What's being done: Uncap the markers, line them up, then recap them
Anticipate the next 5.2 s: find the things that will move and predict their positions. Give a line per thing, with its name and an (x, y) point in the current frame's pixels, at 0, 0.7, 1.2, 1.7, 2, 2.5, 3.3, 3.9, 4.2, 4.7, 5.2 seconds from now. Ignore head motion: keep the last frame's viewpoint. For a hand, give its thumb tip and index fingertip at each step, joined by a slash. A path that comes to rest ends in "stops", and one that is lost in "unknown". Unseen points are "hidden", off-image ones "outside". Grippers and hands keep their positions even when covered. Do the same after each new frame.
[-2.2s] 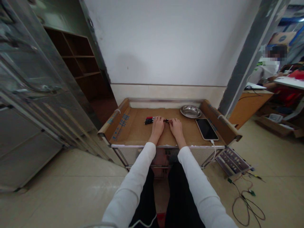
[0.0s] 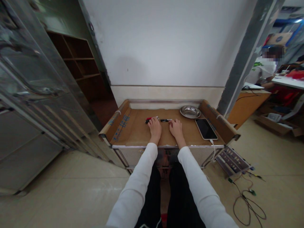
black marker: (153, 120) (161, 119) (165, 120) (165, 120) (164, 121) (166, 121) stops
left hand: (157, 121)/(156, 120) (160, 120)/(159, 120) (167, 122)/(166, 119) (161, 118)/(161, 115) (158, 118)/(159, 117) (164, 122)/(165, 122) (165, 124)/(167, 124) (163, 124)/(166, 124) (163, 123)/(163, 123) stops

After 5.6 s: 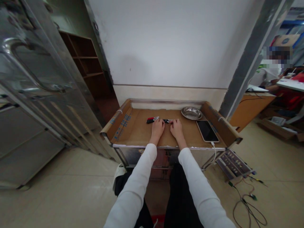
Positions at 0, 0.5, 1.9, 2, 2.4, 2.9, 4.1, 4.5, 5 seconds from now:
black marker: (151, 122) (151, 122) (151, 122) (151, 122) (151, 122) (156, 120) (166, 120) (165, 120) (169, 122)
left hand: (164, 123)/(164, 124) (166, 123)/(164, 124) (165, 123)/(165, 124) (165, 123)/(165, 124) (159, 121)/(158, 121) (154, 123)/(152, 120) (165, 119)/(163, 115) (161, 118)/(161, 116) (167, 126)/(169, 123)

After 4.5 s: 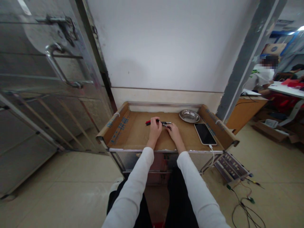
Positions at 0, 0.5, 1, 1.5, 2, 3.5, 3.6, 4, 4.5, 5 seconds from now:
black marker: (149, 124) (149, 124) (149, 124) (149, 124) (149, 124) (153, 122) (153, 122) (153, 123) (164, 123) (165, 124)
left hand: (159, 122)/(159, 120) (165, 129)/(167, 127) (161, 128)/(164, 125) (165, 129)/(165, 128) (165, 129)/(165, 128) (154, 126)/(152, 124) (154, 126)/(152, 124) (151, 126)/(150, 124) (162, 122)/(162, 122) (164, 122)/(163, 119)
right hand: (167, 128)/(164, 127) (171, 125)/(169, 124) (168, 128)/(165, 126) (170, 128)/(165, 126) (173, 128)/(169, 128) (169, 129)/(164, 129) (168, 130)/(164, 130) (169, 130)/(165, 130) (170, 127)/(170, 119) (168, 126)/(166, 126)

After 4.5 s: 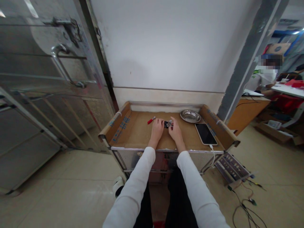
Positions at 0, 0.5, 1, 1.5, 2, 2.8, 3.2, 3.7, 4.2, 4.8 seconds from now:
black marker: (164, 122) (166, 123) (164, 124) (167, 125) (167, 126) (168, 127) (168, 127) (167, 127) stops
left hand: (163, 122)/(163, 122) (165, 122)/(164, 119) (155, 120)/(158, 119) (163, 124)/(166, 124) (163, 127)/(165, 128) (166, 135)/(169, 135) (165, 131)/(167, 129) (164, 129)/(164, 128) (162, 128)/(162, 126) (155, 126)/(154, 122)
right hand: (171, 126)/(170, 118) (169, 126)/(167, 125) (168, 125)/(165, 126) (171, 123)/(169, 124) (171, 124)/(168, 126) (172, 123)/(169, 126) (171, 124)/(169, 126) (171, 129)/(168, 126) (171, 128)/(168, 126) (172, 128)/(169, 129)

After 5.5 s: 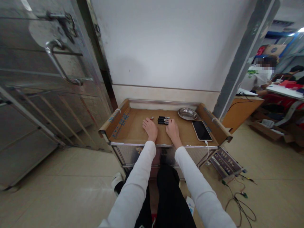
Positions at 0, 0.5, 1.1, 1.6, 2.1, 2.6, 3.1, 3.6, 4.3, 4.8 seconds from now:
red marker: (152, 118) (161, 120) (161, 121) (162, 122) (166, 126) (167, 126) (166, 125) (165, 125) stops
left hand: (150, 122)/(151, 120) (161, 120)/(161, 117) (156, 117)/(156, 115) (157, 119)/(156, 117) (160, 127)/(162, 126) (165, 131)/(168, 129) (163, 127)/(165, 126) (160, 126)/(161, 125) (153, 123)/(155, 120) (151, 121)/(153, 120)
right hand: (169, 125)/(167, 121) (166, 125)/(164, 122) (164, 126)/(163, 126) (169, 125)/(166, 125) (173, 125)/(169, 126) (171, 126)/(168, 127) (168, 126)/(167, 126) (168, 126)/(168, 125) (174, 124)/(173, 122) (172, 124)/(172, 122)

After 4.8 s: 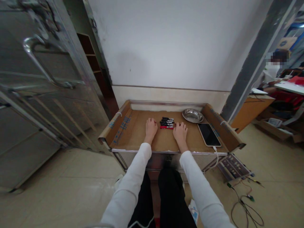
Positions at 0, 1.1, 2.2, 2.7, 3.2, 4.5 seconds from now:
red marker: (167, 127) (167, 126) (167, 125) (167, 124) (165, 122) (152, 121)
left hand: (154, 123)/(156, 123) (164, 127)/(165, 127) (165, 127)/(166, 123) (166, 127)/(166, 126) (164, 124)/(164, 123) (164, 128)/(166, 128)
right hand: (177, 128)/(176, 124) (171, 128)/(170, 128) (171, 126)/(168, 125) (175, 124)/(173, 124) (169, 128)/(168, 117) (169, 128)/(167, 128)

